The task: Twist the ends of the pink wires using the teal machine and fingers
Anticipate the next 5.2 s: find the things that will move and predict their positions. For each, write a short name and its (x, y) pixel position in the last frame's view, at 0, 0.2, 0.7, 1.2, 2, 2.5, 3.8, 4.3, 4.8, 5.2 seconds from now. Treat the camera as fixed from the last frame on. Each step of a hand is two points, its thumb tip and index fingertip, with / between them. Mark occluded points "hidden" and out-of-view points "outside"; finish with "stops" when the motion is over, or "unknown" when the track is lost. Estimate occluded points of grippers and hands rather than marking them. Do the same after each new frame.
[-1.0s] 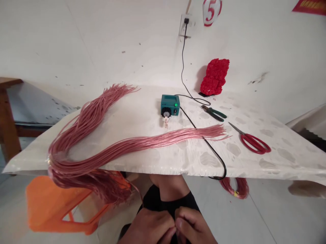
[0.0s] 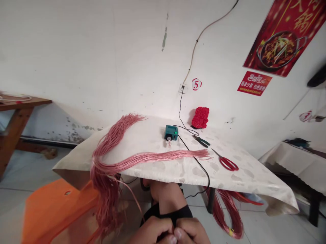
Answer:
single pink wire strand: (138, 205) (139, 205) (148, 200) (152, 197) (162, 149) (156, 147) (155, 146) (151, 147) (153, 147) (154, 146)
left hand: (175, 239)/outside (175, 236)/outside (178, 214)/(180, 231) (179, 218)/(181, 228) (171, 135)/(169, 139) (164, 133)/(163, 137) (164, 133)/(164, 135) (164, 136)/(161, 138) (165, 135)/(163, 138) (165, 134)/(163, 137)

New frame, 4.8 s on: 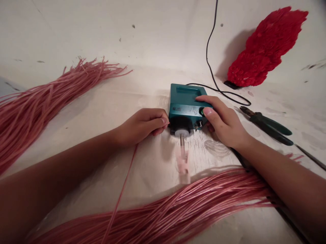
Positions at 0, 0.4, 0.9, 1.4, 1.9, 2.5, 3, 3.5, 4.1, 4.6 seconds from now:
left hand: (168, 121)/(160, 132) (169, 119)/(163, 130) (168, 118)/(165, 127) (167, 119)/(165, 128) (167, 119)/(165, 128) (168, 121)/(165, 129) (168, 123)/(165, 129) (163, 128)/(166, 130) (162, 129)/(165, 131) (164, 132)/(163, 136)

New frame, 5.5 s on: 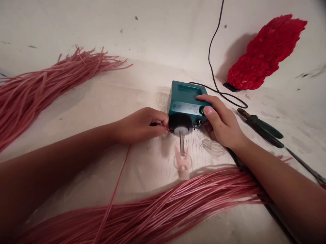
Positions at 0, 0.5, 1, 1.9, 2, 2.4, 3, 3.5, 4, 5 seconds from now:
single pink wire strand: (119, 180) (118, 182) (118, 182) (118, 183) (118, 183) (120, 180) (121, 178) (122, 177) stops
left hand: (164, 131)/(161, 136) (163, 132)/(162, 138) (162, 133)/(163, 139) (163, 133)/(164, 138) (163, 133)/(164, 138) (166, 128)/(165, 134) (162, 123)/(164, 127) (162, 122)/(164, 126) (163, 119)/(164, 123) (167, 119)/(165, 124)

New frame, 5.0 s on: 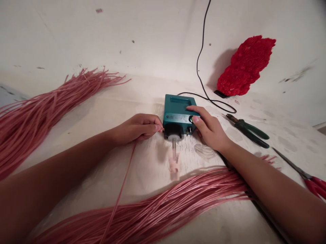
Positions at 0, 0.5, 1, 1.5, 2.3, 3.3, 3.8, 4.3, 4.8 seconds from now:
left hand: (162, 128)/(161, 133) (166, 121)/(164, 127) unknown
right hand: (193, 117)/(187, 110) (192, 118)/(187, 109) (189, 123)/(187, 108) unknown

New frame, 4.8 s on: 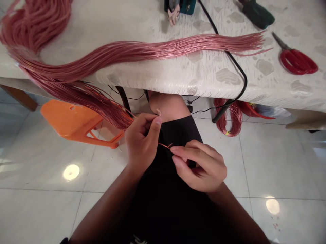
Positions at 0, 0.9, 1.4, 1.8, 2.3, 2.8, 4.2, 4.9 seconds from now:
single pink wire strand: (163, 145) (183, 132) (184, 133) (185, 137) (182, 137) (175, 140) (176, 146) (179, 169)
left hand: (159, 118)/(161, 123) (182, 136)/(185, 136) (186, 136)/(188, 143) (188, 140)/(187, 151) (185, 140)/(182, 151) (186, 141)/(175, 155) (183, 155)/(182, 164) (185, 181)/(185, 192)
right hand: (177, 154)/(170, 150) (194, 138)/(195, 140) (195, 142)/(194, 139) (196, 143)/(193, 134) (190, 145)/(190, 143) (182, 151)/(188, 156) (187, 157)/(189, 160) (195, 195)/(196, 191)

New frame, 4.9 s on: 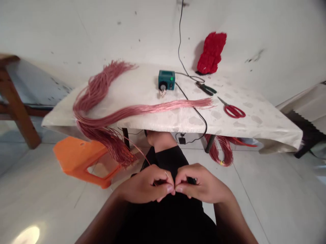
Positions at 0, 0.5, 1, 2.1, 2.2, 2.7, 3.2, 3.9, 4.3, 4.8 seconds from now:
single pink wire strand: (167, 178) (167, 177) (166, 146) (150, 103) (150, 103) (156, 98) (158, 100) stops
left hand: (171, 187)/(171, 196) (168, 187)/(168, 189) unknown
right hand: (175, 191)/(177, 191) (175, 186)/(178, 186) (172, 142)/(173, 146) (158, 88)/(164, 92) (160, 88)/(166, 93) (165, 95)/(157, 92) stops

